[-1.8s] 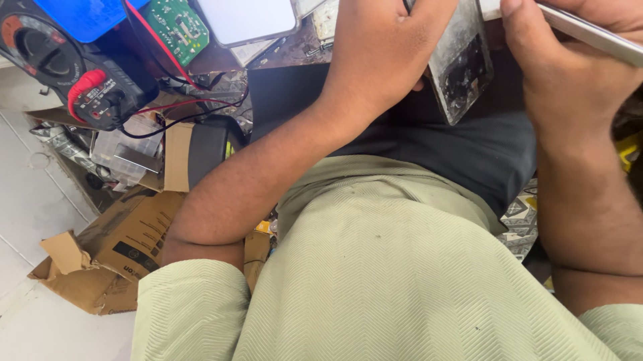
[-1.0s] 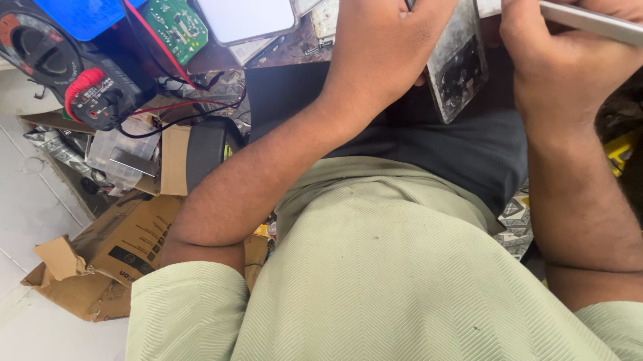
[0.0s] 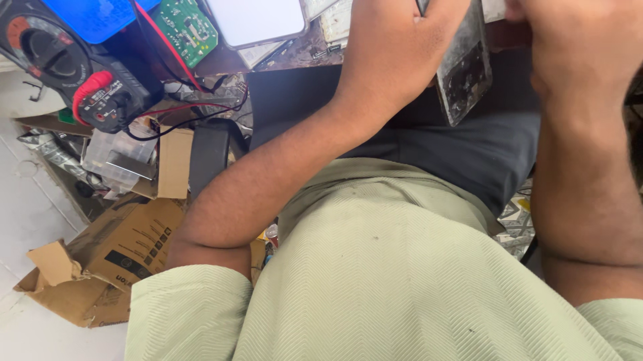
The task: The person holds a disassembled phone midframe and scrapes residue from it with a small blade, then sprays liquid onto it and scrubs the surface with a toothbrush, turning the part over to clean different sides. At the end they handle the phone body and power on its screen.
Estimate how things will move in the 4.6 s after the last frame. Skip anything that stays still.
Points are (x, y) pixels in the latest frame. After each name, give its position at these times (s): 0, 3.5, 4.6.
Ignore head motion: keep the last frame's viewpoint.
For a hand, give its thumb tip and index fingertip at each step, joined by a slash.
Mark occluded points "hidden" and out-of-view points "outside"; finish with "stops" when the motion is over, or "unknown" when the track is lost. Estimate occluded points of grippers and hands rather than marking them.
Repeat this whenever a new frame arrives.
metal scraper blade tool: hidden (575, 154) (566, 168)
left hand: outside/(430, 13) (448, 13)/(437, 32) outside/(431, 22)

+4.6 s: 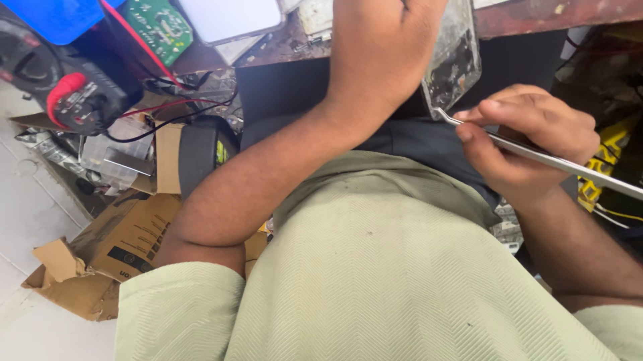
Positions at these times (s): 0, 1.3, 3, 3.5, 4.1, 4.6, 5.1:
grey phone midframe: (451, 52) (437, 33) (445, 3) outside (444, 13) (457, 24) outside
metal scraper blade tool: (553, 160) outside hidden hidden hidden hidden hidden
white and orange toothbrush: hidden hidden hidden hidden outside (561, 5) (519, 72)
left hand: outside/(415, 12) outside outside outside outside outside outside
right hand: (457, 113)/(478, 95) outside outside outside outside (545, 55)/(578, 7) (519, 104)/(531, 66)

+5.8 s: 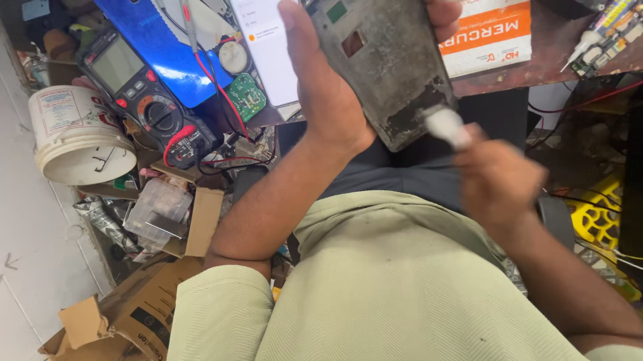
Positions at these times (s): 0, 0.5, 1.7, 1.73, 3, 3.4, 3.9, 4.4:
grey phone midframe: (382, 58) (379, 61) (381, 57) (387, 59) (354, 70) (353, 68) (373, 69) (408, 85)
white and orange toothbrush: (457, 135) (432, 148) (434, 156) (444, 145) (428, 149) (474, 131) (496, 98) (470, 38)
left hand: (277, 20)/(402, 19) (275, 26)/(390, 22) (301, 8)/(407, 11) (304, 10)/(410, 11) (326, 50)/(278, 23) (267, 54)/(288, 21) (278, 26)/(378, 28) (337, 43)/(425, 28)
right hand: (461, 156)/(460, 136) (435, 173)/(426, 160) (460, 174)/(443, 142) (466, 161)/(454, 128) (427, 186)/(418, 169) (469, 152)/(466, 138) (488, 126)/(485, 108) (472, 88)/(475, 55)

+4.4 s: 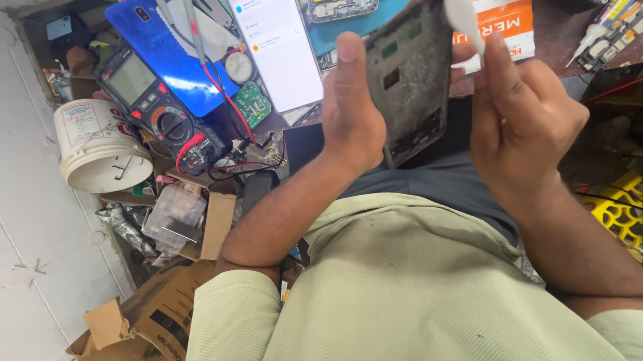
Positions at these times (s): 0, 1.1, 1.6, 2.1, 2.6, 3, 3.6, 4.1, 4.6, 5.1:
grey phone midframe: (410, 85) (367, 71) (394, 97) (360, 93) (360, 81) (398, 99) (449, 96) (449, 93) (446, 92) (415, 104)
white and orange toothbrush: (472, 35) outside outside outside outside hidden hidden hidden hidden hidden
green spray bottle: hidden hidden hidden hidden (432, 189) (505, 160) (488, 111) (492, 120) (470, 131) (449, 148)
left hand: (337, 48)/(426, 28) (282, 14)/outside (341, 26)/(400, 17) (295, 32)/(355, 4) (283, 27)/outside (361, 43)/(414, 22) (424, 114)/(436, 53) (425, 117)/(435, 56) (416, 120)/(436, 56) (388, 115)/(425, 63)
right hand: (477, 86)/(477, 52) outside unknown

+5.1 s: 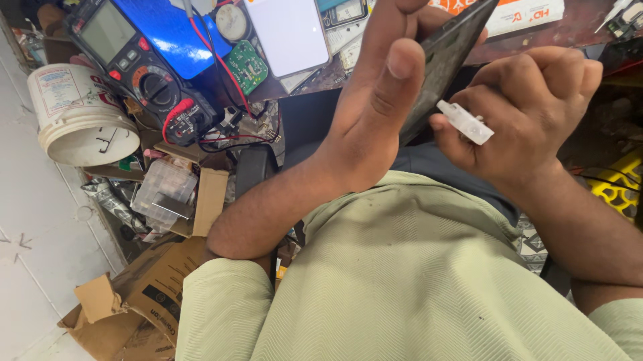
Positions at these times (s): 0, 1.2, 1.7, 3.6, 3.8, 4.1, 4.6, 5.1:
grey phone midframe: (444, 65) (433, 92) (429, 117) (416, 93) (409, 77) (383, 63) (383, 109) (396, 151)
green spray bottle: (466, 123) (495, 89) (493, 103) hidden hidden (474, 183) (477, 189) (494, 123)
left hand: (415, 75)/(456, 16) (386, 73)/(439, 35) (402, 65)/(447, 41) (387, 15)/(442, 23) outside/(430, 4) (330, 2)/outside (392, 23)/(436, 13) (448, 81)/(469, 69)
right hand: (429, 123)/(461, 96) (452, 115)/(511, 59) (467, 104)/(510, 55) unknown

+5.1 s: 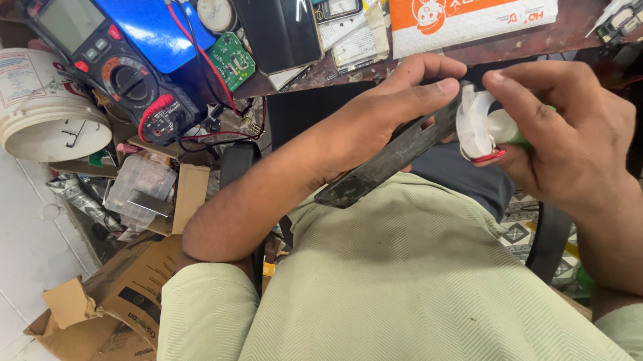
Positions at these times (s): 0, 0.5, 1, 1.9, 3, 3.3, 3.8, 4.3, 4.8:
grey phone midframe: (394, 152) (398, 150) (400, 118) (423, 60) (562, 54) (504, 83) (472, 83) (480, 76) (487, 55)
green spray bottle: (492, 125) (490, 128) (493, 125) (526, 123) outside (635, 63) (594, 52) (566, 55) (555, 64)
left hand: (450, 82)/(467, 70) (449, 81)/(465, 66) (416, 29)/(460, 32) (347, 106)/outside (428, 71)/(465, 60) (445, 65)/(487, 68) (417, 48)/(502, 81) (438, 79)/(469, 76) (438, 79)/(461, 76)
right hand: (467, 152)/(489, 78) (475, 139)/(484, 82) (485, 139)/(492, 84) (588, 88)/(521, 78) outside (601, 45)/(637, 12) (576, 53)/(628, 7) (509, 81)/outside (503, 88)/(575, 3)

